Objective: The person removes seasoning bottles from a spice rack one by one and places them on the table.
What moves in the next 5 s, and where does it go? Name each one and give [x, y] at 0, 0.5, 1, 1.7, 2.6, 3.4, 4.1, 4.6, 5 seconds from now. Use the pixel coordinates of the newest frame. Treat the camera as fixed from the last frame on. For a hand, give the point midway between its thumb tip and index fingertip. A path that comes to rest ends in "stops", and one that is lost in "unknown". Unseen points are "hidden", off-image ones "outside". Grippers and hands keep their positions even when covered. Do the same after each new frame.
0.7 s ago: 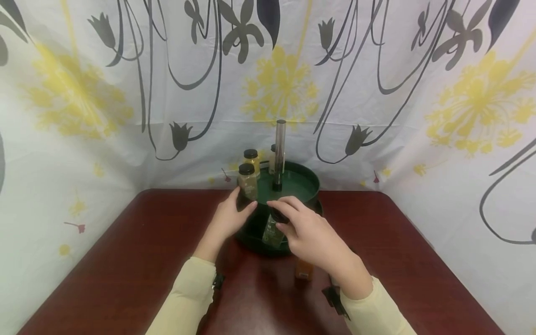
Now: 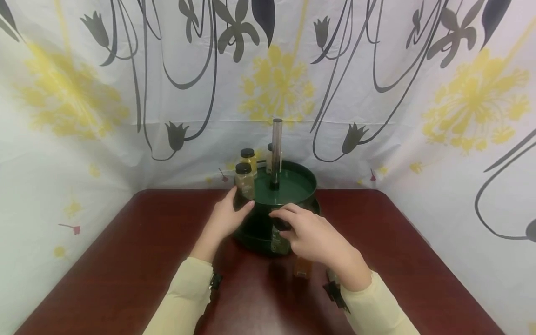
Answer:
green herb jar with black lid: [281, 237] [285, 247] [284, 253] [283, 259] stops
tan spice jar with black lid: [245, 180] [245, 180] [245, 180] [245, 180] [245, 180] [250, 185] [252, 185] [254, 186] [258, 187]
yellow spice jar with black lid: [249, 160] [249, 160] [249, 160] [249, 160] [249, 160] [242, 165] [241, 168] [242, 169] [241, 172]
off-white spice jar with black lid: [270, 158] [270, 158] [270, 158] [270, 158] [270, 158] [265, 158] [262, 158] stops
right hand: [279, 226] [285, 238] [285, 244] [284, 250] [283, 257] [279, 256] [276, 260] [278, 243] [284, 219]

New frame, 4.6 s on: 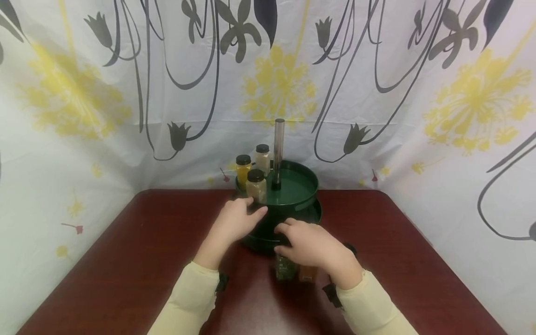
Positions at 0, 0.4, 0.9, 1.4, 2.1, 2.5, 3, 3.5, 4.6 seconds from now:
tan spice jar with black lid: [256, 186] [260, 187] [261, 187] [261, 187] [263, 188] [271, 189] stops
yellow spice jar with black lid: [244, 169] [243, 172] [244, 173] [244, 173] [244, 175] [246, 179] stops
off-white spice jar with black lid: [262, 159] [260, 158] [259, 159] [259, 159] [258, 160] [254, 161] stops
right hand: [280, 242] [286, 219] [289, 204] [282, 215] [285, 214] [290, 203] [296, 199] [299, 191] [277, 183]

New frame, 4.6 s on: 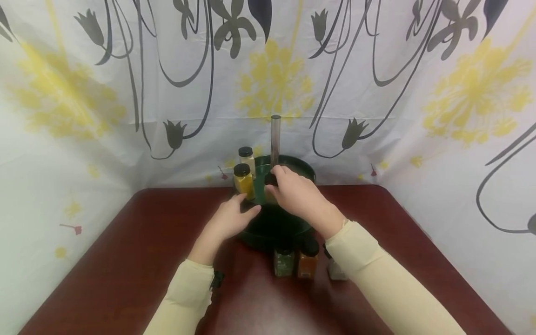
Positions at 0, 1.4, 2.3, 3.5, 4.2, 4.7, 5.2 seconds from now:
tan spice jar with black lid: [271, 188] [284, 215] [281, 220] [282, 229] [281, 227] [271, 229] [267, 238]
right hand: [274, 181] [288, 198] [282, 204] [281, 212] [279, 211] [271, 213] [264, 222]

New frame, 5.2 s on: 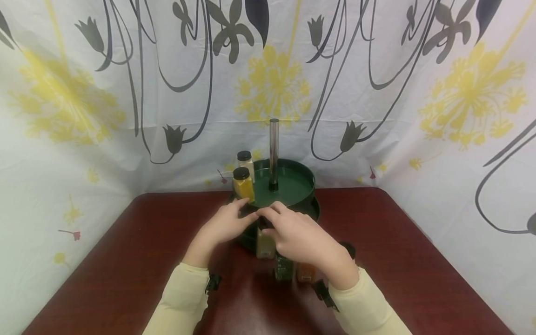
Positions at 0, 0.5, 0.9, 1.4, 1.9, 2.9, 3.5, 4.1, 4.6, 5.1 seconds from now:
tan spice jar with black lid: [266, 240] [264, 248] [262, 258] [261, 261] [263, 265] [262, 266] [257, 271] [252, 275] [257, 267] [257, 267]
yellow spice jar with black lid: [243, 184] [243, 184] [243, 184] [243, 184] [243, 184] [243, 184] [243, 184] [243, 184] [243, 184] [257, 190]
off-white spice jar with black lid: [245, 163] [245, 163] [245, 163] [245, 163] [245, 163] [245, 163] [245, 163] [245, 163] [245, 163] [240, 175]
right hand: [264, 225] [261, 232] [260, 241] [261, 248] [264, 255] [263, 252] [246, 272] [250, 266] [253, 245] [275, 220]

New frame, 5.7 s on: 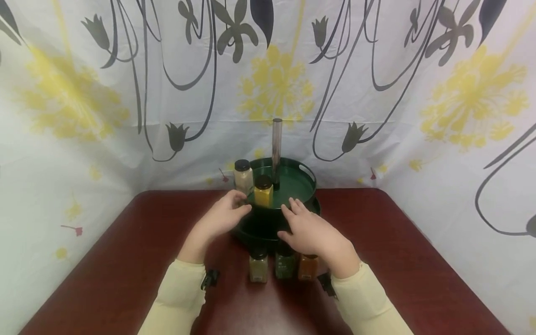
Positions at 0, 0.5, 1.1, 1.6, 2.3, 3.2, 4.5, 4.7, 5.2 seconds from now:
yellow spice jar with black lid: [263, 191] [269, 192] [269, 192] [269, 192] [268, 192] [282, 193] [231, 246] [231, 254] [231, 265]
right hand: [283, 221] [295, 215] [278, 198] [276, 196] [272, 191] [287, 184] [229, 229] [228, 239] [236, 255]

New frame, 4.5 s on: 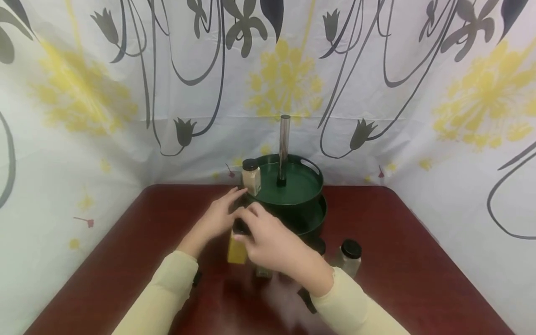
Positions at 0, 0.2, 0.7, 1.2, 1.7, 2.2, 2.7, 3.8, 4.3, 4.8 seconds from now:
yellow spice jar with black lid: [239, 244] [238, 251] [238, 262] stops
off-white spice jar with black lid: [251, 176] [251, 176] [251, 176] [251, 176] [253, 179] [258, 182] [265, 185] [270, 187] [273, 185] [244, 197]
left hand: [250, 199] [250, 196] [252, 193] [250, 192] [253, 192] [263, 201] [272, 211] [276, 216] [252, 208] [235, 202]
right hand: [237, 227] [235, 236] [242, 252] [241, 251] [244, 235] [267, 210] [278, 187] [270, 179] [271, 170] [243, 182]

